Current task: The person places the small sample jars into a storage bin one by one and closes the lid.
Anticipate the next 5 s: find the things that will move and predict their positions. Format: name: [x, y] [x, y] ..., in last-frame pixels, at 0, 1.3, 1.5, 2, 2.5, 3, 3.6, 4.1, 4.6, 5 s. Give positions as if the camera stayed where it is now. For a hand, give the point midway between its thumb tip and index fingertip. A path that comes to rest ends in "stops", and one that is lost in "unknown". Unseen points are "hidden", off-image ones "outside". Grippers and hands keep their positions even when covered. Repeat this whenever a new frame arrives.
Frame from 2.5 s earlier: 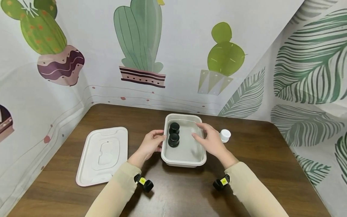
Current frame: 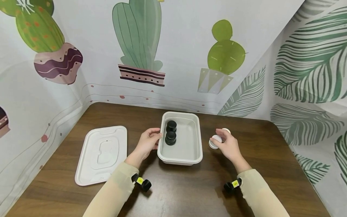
small white jar: [215, 142] [215, 142] [215, 141] [214, 139] [213, 136] [211, 134] [210, 132] [207, 130] [202, 128] [199, 127]
right hand: [214, 135] [212, 140] [213, 139] [211, 137] [210, 134] [209, 132] [207, 130] [204, 128] [199, 126] [196, 124]

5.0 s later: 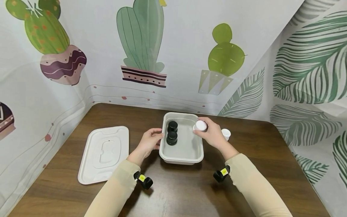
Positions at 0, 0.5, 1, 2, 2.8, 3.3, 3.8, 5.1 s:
small white jar: [200, 127] [196, 125] [192, 125] [187, 125] [185, 125] [183, 126] stops
right hand: [197, 125] [192, 124] [190, 123] [183, 123] [182, 123] [180, 124] [182, 125] [184, 129]

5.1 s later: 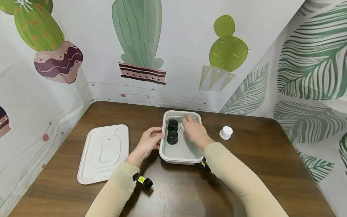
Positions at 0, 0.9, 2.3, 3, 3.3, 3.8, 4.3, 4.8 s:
right hand: [185, 127] [184, 119] [195, 122] [205, 124] [208, 124] [215, 125] [220, 125] [224, 126]

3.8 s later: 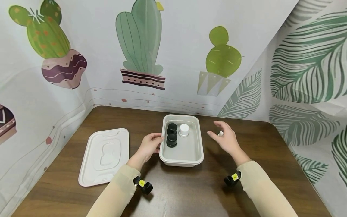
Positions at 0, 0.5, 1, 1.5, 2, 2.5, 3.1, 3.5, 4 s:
right hand: [212, 127] [217, 128] [220, 128] [223, 130] [224, 130] [224, 130] [224, 131] stops

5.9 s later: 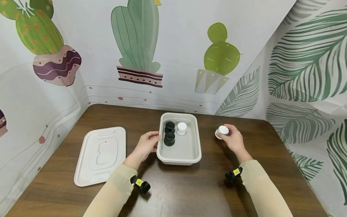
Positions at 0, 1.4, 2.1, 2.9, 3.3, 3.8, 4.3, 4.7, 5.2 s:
small white jar: [222, 132] [215, 129] [208, 129] [203, 130] [201, 130] [198, 130] [193, 129] [190, 130] [186, 131]
right hand: [222, 130] [215, 127] [209, 128] [202, 128] [200, 128] [197, 128] [191, 128] [189, 129] [184, 131]

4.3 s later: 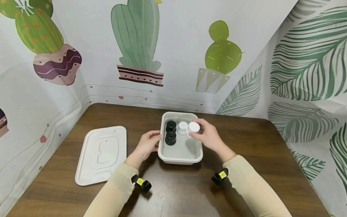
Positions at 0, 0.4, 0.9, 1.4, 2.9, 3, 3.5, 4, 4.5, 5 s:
small white jar: [194, 128] [191, 129] [187, 131] [184, 132] [182, 136] stops
right hand: [192, 128] [189, 128] [185, 130] [182, 132] [182, 138] stops

